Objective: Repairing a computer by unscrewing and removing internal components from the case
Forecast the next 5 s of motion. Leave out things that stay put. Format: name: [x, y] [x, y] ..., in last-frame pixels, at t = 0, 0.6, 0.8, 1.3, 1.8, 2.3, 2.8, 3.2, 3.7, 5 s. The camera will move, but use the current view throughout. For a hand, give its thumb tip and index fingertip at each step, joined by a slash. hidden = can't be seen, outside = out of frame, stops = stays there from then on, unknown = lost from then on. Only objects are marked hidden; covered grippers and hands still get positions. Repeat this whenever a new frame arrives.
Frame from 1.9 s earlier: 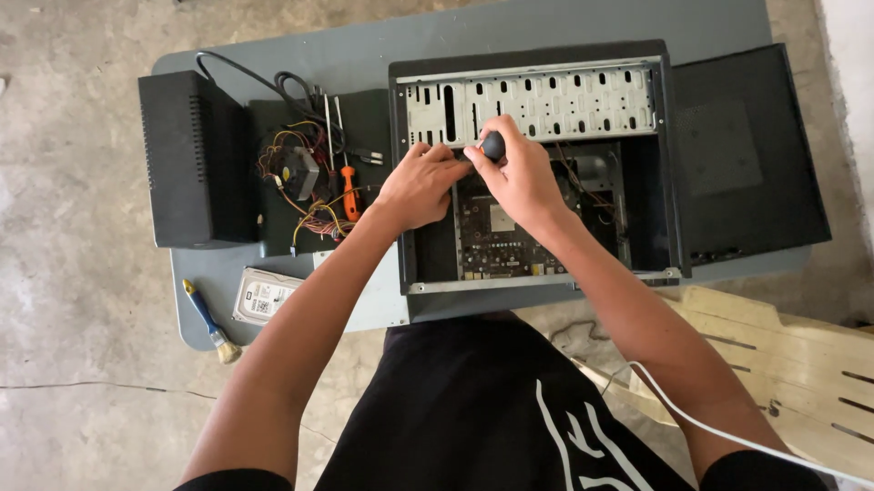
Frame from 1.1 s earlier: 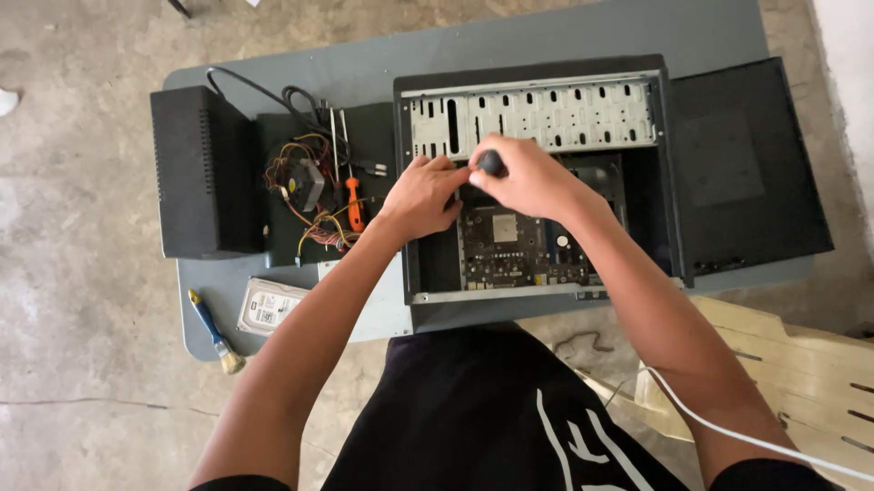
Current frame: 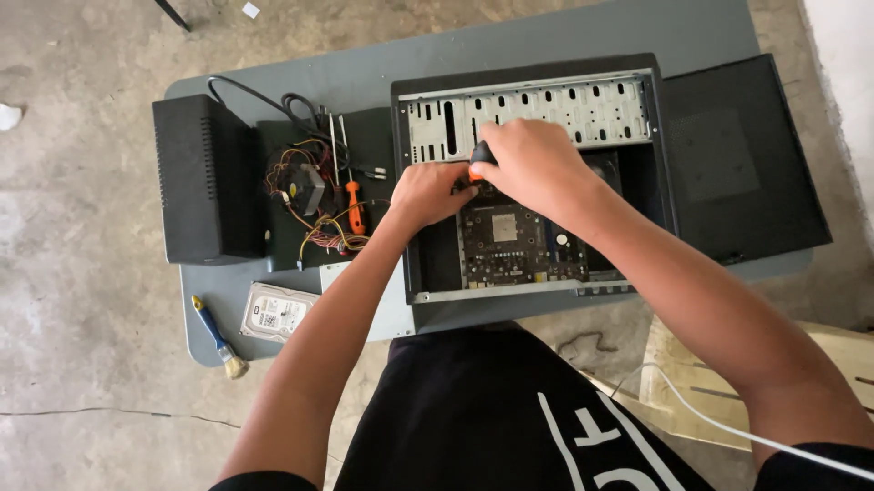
black and orange handled screwdriver: [477, 168] [469, 170] [476, 164] [482, 169] [492, 155] [483, 157] [482, 160] [482, 162] [483, 164] [548, 133]
left hand: [476, 192]/[464, 184] [482, 196]/[457, 186] [479, 197]/[456, 187] [479, 193]/[463, 184] [481, 182]/[473, 171] [479, 185]/[467, 179] [475, 187]/[463, 182] [476, 189]/[464, 183] [476, 189]/[465, 183] [473, 150]/[479, 203]
right hand: [479, 168]/[489, 152] [498, 158]/[491, 155] [476, 163]/[479, 140] [485, 161]/[486, 150] [504, 145]/[524, 119] [488, 156]/[484, 127] [482, 163]/[483, 135] [485, 165]/[484, 143] [485, 167]/[485, 143] [581, 114]/[589, 89]

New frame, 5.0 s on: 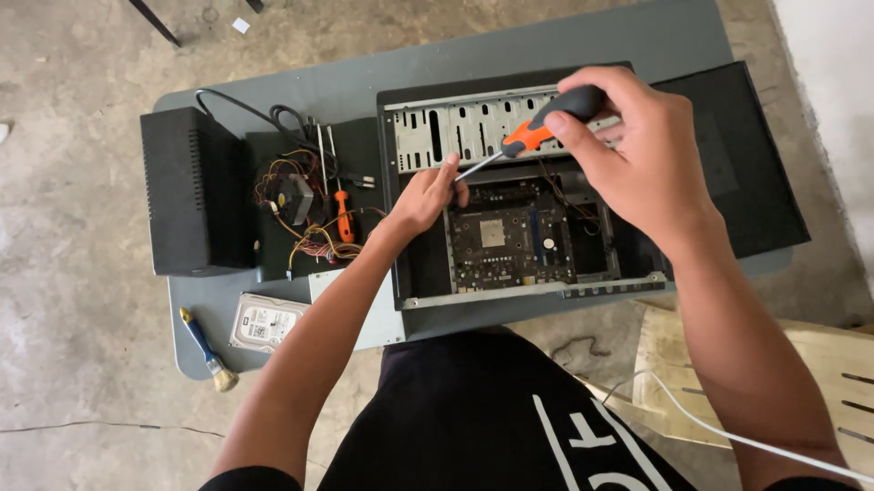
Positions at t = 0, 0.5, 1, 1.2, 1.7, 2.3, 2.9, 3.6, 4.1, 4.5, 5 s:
black and orange handled screwdriver: [526, 138] [531, 219] [503, 272] [503, 267] [497, 271] [497, 270] [488, 274] [473, 265] [478, 252] [474, 254] [474, 258]
left hand: [455, 156]/[464, 208] [469, 204]/[481, 206] [451, 288]/[447, 289] [450, 288]/[448, 288] [449, 288]/[447, 286] [451, 290]/[450, 287] [454, 287]/[451, 285] [470, 279]/[471, 265] [474, 274]/[464, 271] [474, 271]/[462, 268] [468, 268]/[464, 268]
right hand: [553, 118]/[560, 94] [547, 222]/[551, 198] [505, 260]/[506, 234] [505, 258]/[506, 231] [500, 266]/[500, 238] [499, 264]/[497, 237] [484, 269]/[496, 248] [472, 274]/[489, 262] [476, 254]/[479, 242] [469, 255]/[472, 244] [471, 262]/[469, 248]

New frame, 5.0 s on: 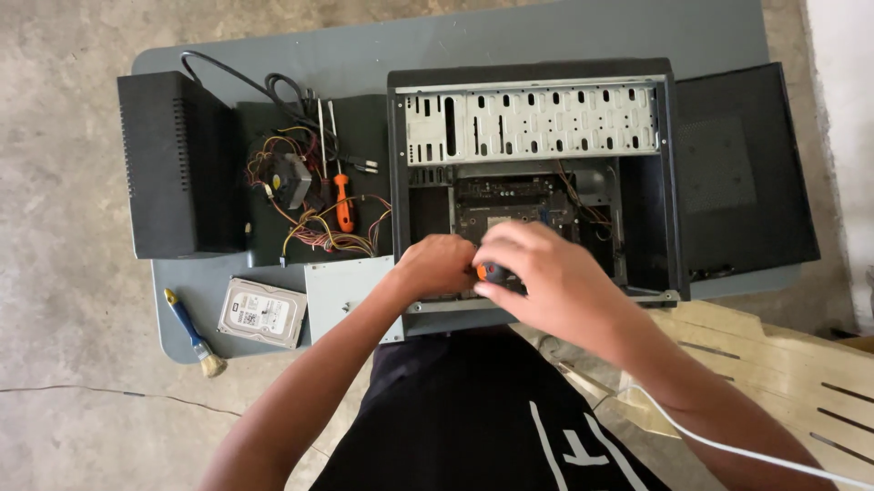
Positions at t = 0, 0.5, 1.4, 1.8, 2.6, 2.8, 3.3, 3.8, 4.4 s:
black and orange handled screwdriver: [486, 271] [487, 263] [484, 264] [497, 281] [487, 278] [492, 278] [495, 273] [497, 288] hidden
right hand: [487, 283]/[485, 267] [481, 280]/[494, 252] [484, 280]/[495, 263] [485, 295]/[484, 271] [491, 295]/[499, 274] [494, 294]/[502, 273] [492, 287]/[508, 272] [502, 311]/[489, 280] [494, 300]/[479, 279]

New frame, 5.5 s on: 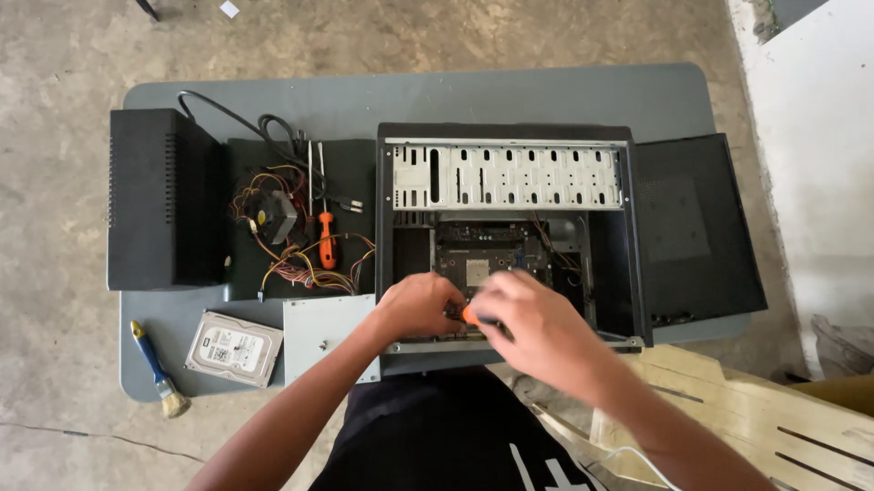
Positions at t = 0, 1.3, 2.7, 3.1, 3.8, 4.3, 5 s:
black and orange handled screwdriver: [472, 315] [488, 304] [487, 299] [489, 297] [476, 314] stops
left hand: [465, 325]/[454, 318] [470, 316]/[468, 308] [468, 314]/[465, 309] [470, 314]/[465, 309] [467, 324]/[458, 314] [454, 296]/[453, 291] [455, 288]/[437, 283]
right hand: [485, 327]/[482, 334] [490, 312]/[489, 300] [486, 306]/[492, 297] [488, 304]/[492, 298] [481, 322]/[476, 314] [481, 325]/[486, 312] [488, 336]/[474, 306]

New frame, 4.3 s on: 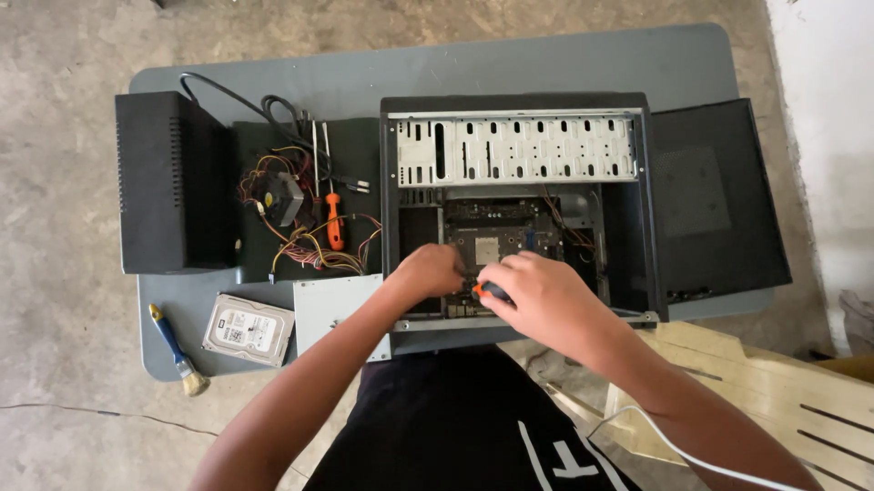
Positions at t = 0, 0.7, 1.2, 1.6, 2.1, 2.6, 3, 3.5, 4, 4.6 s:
black and orange handled screwdriver: [485, 289] [485, 295] [489, 289] [494, 284] [488, 291] [487, 288] [495, 286] [502, 285] [511, 287] [499, 289]
left hand: [463, 277]/[463, 272] [465, 270]/[447, 265] stops
right hand: [488, 302]/[494, 289] [496, 313]/[481, 284] [501, 305]/[479, 281] [502, 297]/[487, 269] [498, 304]/[486, 280] [496, 302]/[483, 272] [495, 302]/[485, 272] [498, 298]/[489, 272] stops

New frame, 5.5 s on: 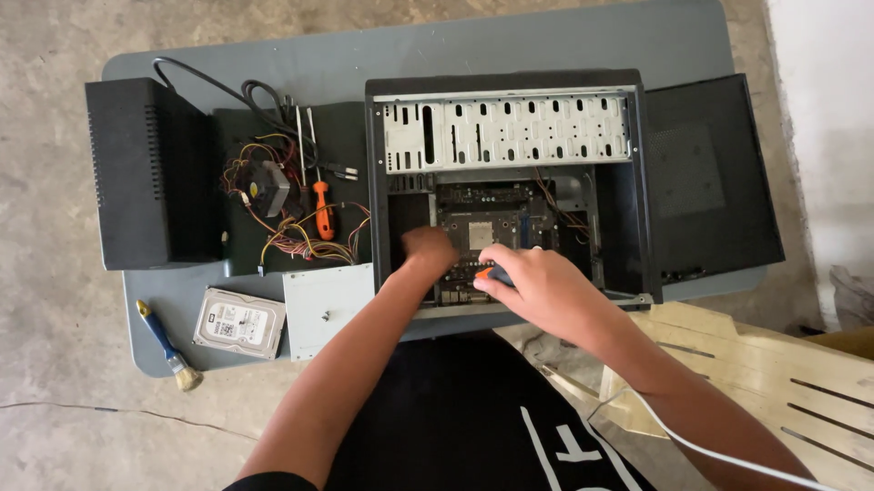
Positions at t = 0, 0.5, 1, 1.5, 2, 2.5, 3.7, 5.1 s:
black and orange handled screwdriver: [488, 274] [492, 285] [508, 284] [498, 287] [490, 288] [481, 289] [484, 289] [484, 279]
left hand: [448, 245]/[438, 247] [461, 247]/[444, 245] [465, 247]/[445, 246] [477, 269]/[473, 271] [474, 264]/[475, 267] [472, 260]/[468, 262] [451, 248]/[437, 246] [449, 254]/[437, 253]
right hand: [488, 292]/[481, 272] [497, 299]/[488, 278] [514, 301]/[503, 275] [514, 295]/[494, 284] [483, 297]/[482, 302] [487, 303]/[471, 282] [485, 302]/[474, 269] [500, 293]/[469, 263]

